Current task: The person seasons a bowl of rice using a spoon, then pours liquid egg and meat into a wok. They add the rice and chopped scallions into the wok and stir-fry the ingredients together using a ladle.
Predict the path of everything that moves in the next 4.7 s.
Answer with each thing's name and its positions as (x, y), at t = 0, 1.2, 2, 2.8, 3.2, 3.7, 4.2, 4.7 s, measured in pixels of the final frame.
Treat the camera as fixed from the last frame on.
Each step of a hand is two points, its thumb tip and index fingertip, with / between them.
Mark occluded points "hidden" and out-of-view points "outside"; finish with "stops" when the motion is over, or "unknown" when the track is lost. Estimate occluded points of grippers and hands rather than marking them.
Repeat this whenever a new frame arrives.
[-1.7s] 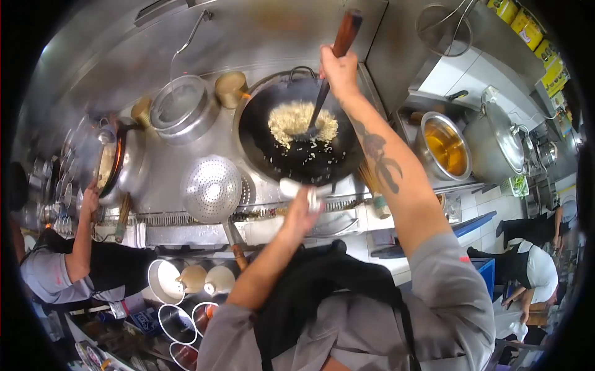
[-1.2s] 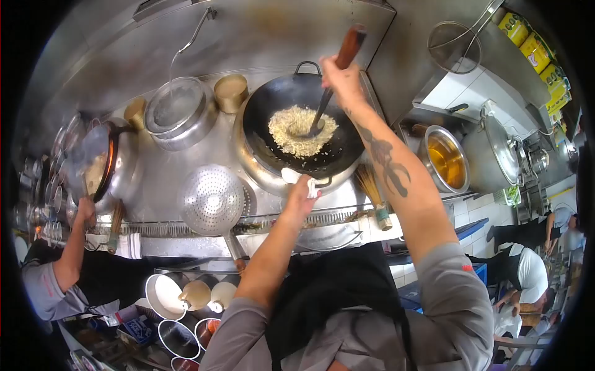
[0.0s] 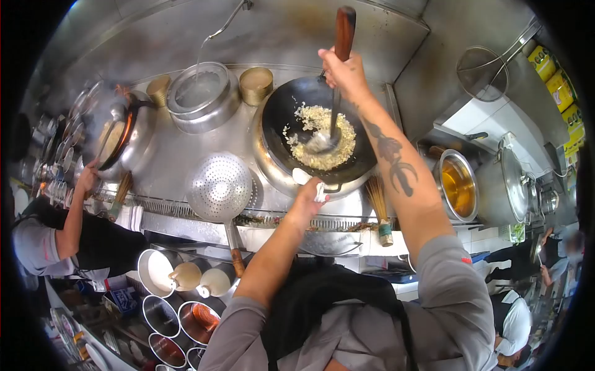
black wok: (318, 130) (324, 146) (320, 132) stops
metal ladle with wooden handle: (337, 91) (375, 107) (349, 85) (343, 90) (378, 99) (388, 114) (388, 136) hidden
white cloth: (311, 184) (316, 213) (271, 222) (274, 235) (264, 238) stops
left hand: (320, 178)/(323, 178) (331, 212)/(336, 213) (284, 220)/(281, 217) (280, 250)/(259, 229) (286, 304)/(276, 298) (307, 333)/(304, 331) (298, 368)/(288, 366) outside
right hand: (322, 55)/(332, 63) (377, 63)/(379, 71) (341, 49)/(347, 57) (340, 53)/(346, 62) (370, 68)/(376, 76) (393, 80)/(396, 88) (383, 112)/(373, 110) (323, 234)/(321, 235)

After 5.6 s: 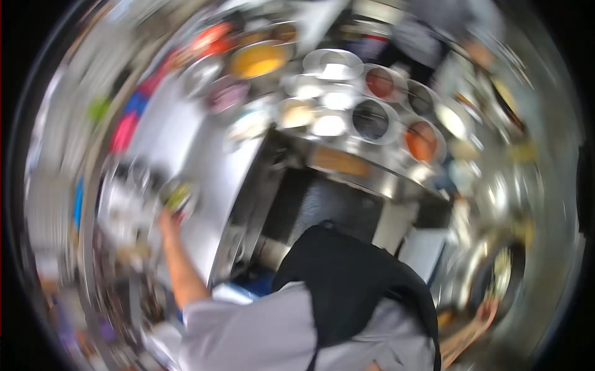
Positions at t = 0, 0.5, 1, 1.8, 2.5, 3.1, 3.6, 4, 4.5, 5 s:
metal ladle with wooden handle: hidden (485, 321) (491, 337) (494, 331) (476, 318) (487, 306) (482, 315) (484, 311) (489, 309) (487, 329)
white cloth: (460, 221) (460, 221) (460, 221) (460, 221) (460, 221) (460, 221) (460, 221) (460, 221) (463, 232) (480, 240)
small steel scallion bowl: (178, 198) (305, 71) (548, 268) (532, 266) (467, 210) (190, 155) hidden hidden hidden hidden
left hand: (166, 205)/(170, 203) (280, 97)/(288, 93) (535, 259)/(533, 257) (517, 264)/(518, 261) (445, 212)/(440, 211) (217, 176)/(222, 176) (359, 215)/(356, 216) (451, 246)/(458, 237) (464, 234)/(474, 224) (493, 244)/(491, 245)
right hand: (494, 304)/(492, 303) (470, 332)/(478, 330) (475, 345)/(479, 340) (482, 341)/(486, 333) (464, 326)/(473, 321) (465, 311)/(472, 308) (469, 324)/(476, 321) (465, 324)/(473, 323) (467, 324)/(470, 325) (473, 334)/(473, 337)

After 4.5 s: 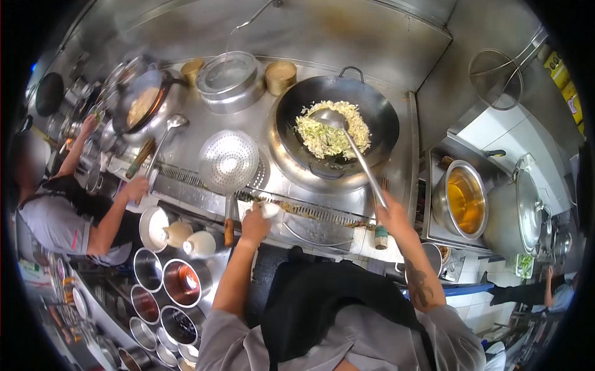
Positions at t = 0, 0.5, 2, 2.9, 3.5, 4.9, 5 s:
black wok: (337, 124) (337, 124) (334, 138) (333, 121) (330, 139) (332, 125) (333, 122)
metal ladle with wooden handle: (363, 165) (394, 152) (389, 191) (353, 140) (376, 187) (376, 136) (360, 158)
white cloth: (267, 211) (270, 199) (322, 192) (314, 172) (314, 190) (312, 171) (313, 171)
left hand: (266, 219)/(254, 203) (271, 187)/(275, 183) (331, 176)/(339, 178) (325, 165)/(326, 165) (321, 182)/(326, 184) (320, 165)/(323, 165) (320, 165)/(324, 165)
right hand: (381, 206)/(384, 193) (397, 182)/(403, 175) (427, 224)/(424, 205) (361, 162)/(361, 162) (413, 221)/(410, 201) (387, 163)/(376, 159) (368, 174)/(363, 174)

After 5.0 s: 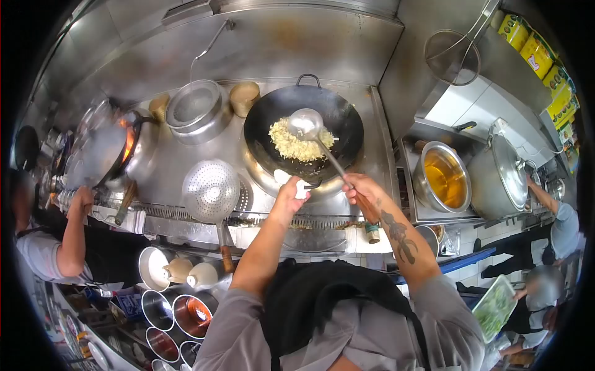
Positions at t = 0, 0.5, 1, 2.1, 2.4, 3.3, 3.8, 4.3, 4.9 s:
black wok: (303, 133) (302, 133) (303, 137) (314, 157) (314, 168) (311, 155) (306, 134) (308, 163) (311, 161)
metal ladle with wooden handle: (335, 163) (352, 144) (358, 170) (357, 186) (358, 184) (358, 169) (337, 145) (353, 159) (360, 159)
white cloth: (293, 184) (293, 184) (295, 187) (304, 229) (304, 246) (304, 231) (294, 185) (305, 215) (302, 229)
left hand: (299, 177)/(302, 177) (300, 177)/(303, 177) (301, 182)/(305, 182) (306, 216)/(312, 217) (309, 224)/(316, 228) (308, 218)/(312, 222) (302, 177)/(303, 178) (318, 207)/(323, 208) (305, 217)/(310, 222)
right hand: (346, 176)/(341, 177) (356, 162)/(358, 162) (381, 197)/(379, 185) (397, 206)/(387, 194) (388, 206)/(382, 191) (388, 197)/(382, 180) (342, 159)/(344, 154) (384, 184)/(380, 168) (392, 188)/(389, 171)

